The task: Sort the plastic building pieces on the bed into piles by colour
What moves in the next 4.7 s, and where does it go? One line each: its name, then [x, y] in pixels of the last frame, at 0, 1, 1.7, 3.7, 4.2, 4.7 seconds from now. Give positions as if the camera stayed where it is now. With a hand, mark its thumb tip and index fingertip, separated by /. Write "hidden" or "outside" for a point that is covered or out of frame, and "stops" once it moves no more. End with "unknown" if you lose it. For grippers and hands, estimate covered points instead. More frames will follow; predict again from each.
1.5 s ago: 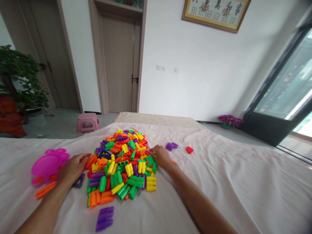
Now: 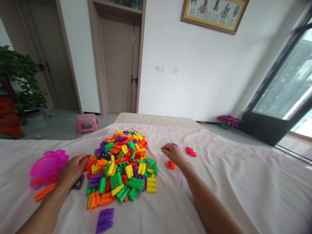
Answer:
orange tube piece: hidden [145, 152] [160, 149] hidden [176, 164] [176, 164]
yellow triple tube piece: [152, 185] [152, 185] [152, 185] [170, 155] [202, 153] [202, 150]
right hand: [164, 150]/[162, 150] [143, 158]/[144, 150] [159, 148]/[158, 146] [171, 156]/[170, 153] [207, 154]/[205, 149] [206, 154]/[202, 150]

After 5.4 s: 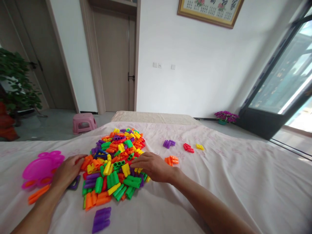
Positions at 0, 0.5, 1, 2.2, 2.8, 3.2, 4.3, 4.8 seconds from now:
yellow single tube piece: [165, 170] [165, 170] [165, 170] [178, 142] [200, 146] hidden hidden hidden
small yellow tube piece: hidden [174, 140] [199, 146] hidden hidden hidden hidden hidden
small yellow tube piece: hidden hidden hidden hidden hidden hidden [184, 141] [205, 149]
right hand: [142, 169]/[131, 168] [174, 144]/[173, 139] [200, 149]/[202, 146] [177, 146]/[175, 144] [198, 147]/[199, 145] [187, 147]/[189, 146] [184, 141]/[183, 141] [208, 152]/[208, 148]

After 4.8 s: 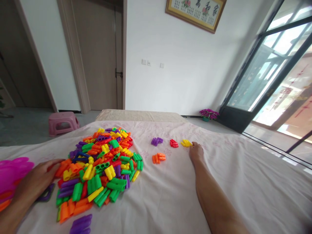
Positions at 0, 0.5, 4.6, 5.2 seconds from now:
right hand: [193, 147]/[193, 143] [156, 150]/[155, 150] [162, 142]/[160, 141] [129, 154]/[123, 150]

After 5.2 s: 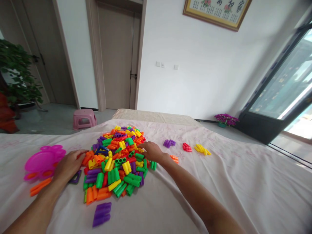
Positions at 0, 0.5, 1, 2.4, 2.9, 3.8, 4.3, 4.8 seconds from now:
yellow double tube piece: [142, 150] [180, 136] [194, 145] [196, 146] hidden hidden hidden hidden
yellow double tube piece: hidden hidden hidden [154, 149] [196, 147] stops
right hand: [143, 153]/[138, 149] [183, 138]/[182, 132] [197, 145]/[196, 142] [156, 147]/[154, 146] [201, 149]/[198, 146] [184, 149]/[184, 147] [182, 148]/[184, 144] [154, 157]/[152, 158]

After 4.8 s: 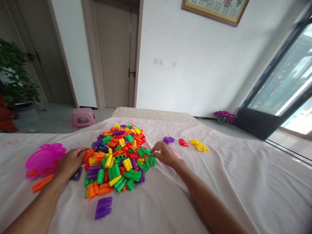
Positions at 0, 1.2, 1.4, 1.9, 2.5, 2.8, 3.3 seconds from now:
orange tube piece: [173, 156] [173, 156] [173, 156] [173, 155] [176, 168] [174, 174] [174, 174]
red-orange tube piece: hidden [175, 143] [172, 146] [168, 152] stops
right hand: [153, 153]/[151, 154] [176, 144]/[175, 142] [175, 147]/[172, 145] [175, 158]/[170, 148] [180, 174]/[173, 164] [167, 155]/[163, 153] [149, 156]/[148, 152]

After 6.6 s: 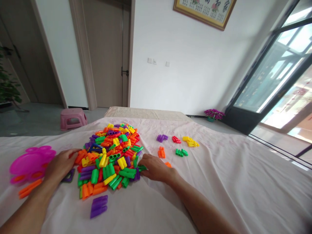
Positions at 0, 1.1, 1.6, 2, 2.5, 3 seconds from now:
green double tube piece: [142, 168] [176, 147] [175, 150] stops
green single tube piece: hidden [141, 165] [139, 166] [174, 141] [180, 147] [180, 149]
right hand: [142, 174]/[138, 169] [172, 148]/[171, 147] [141, 169]/[137, 169] [175, 143]/[173, 141] [179, 145]/[179, 148] [154, 150]/[149, 145]

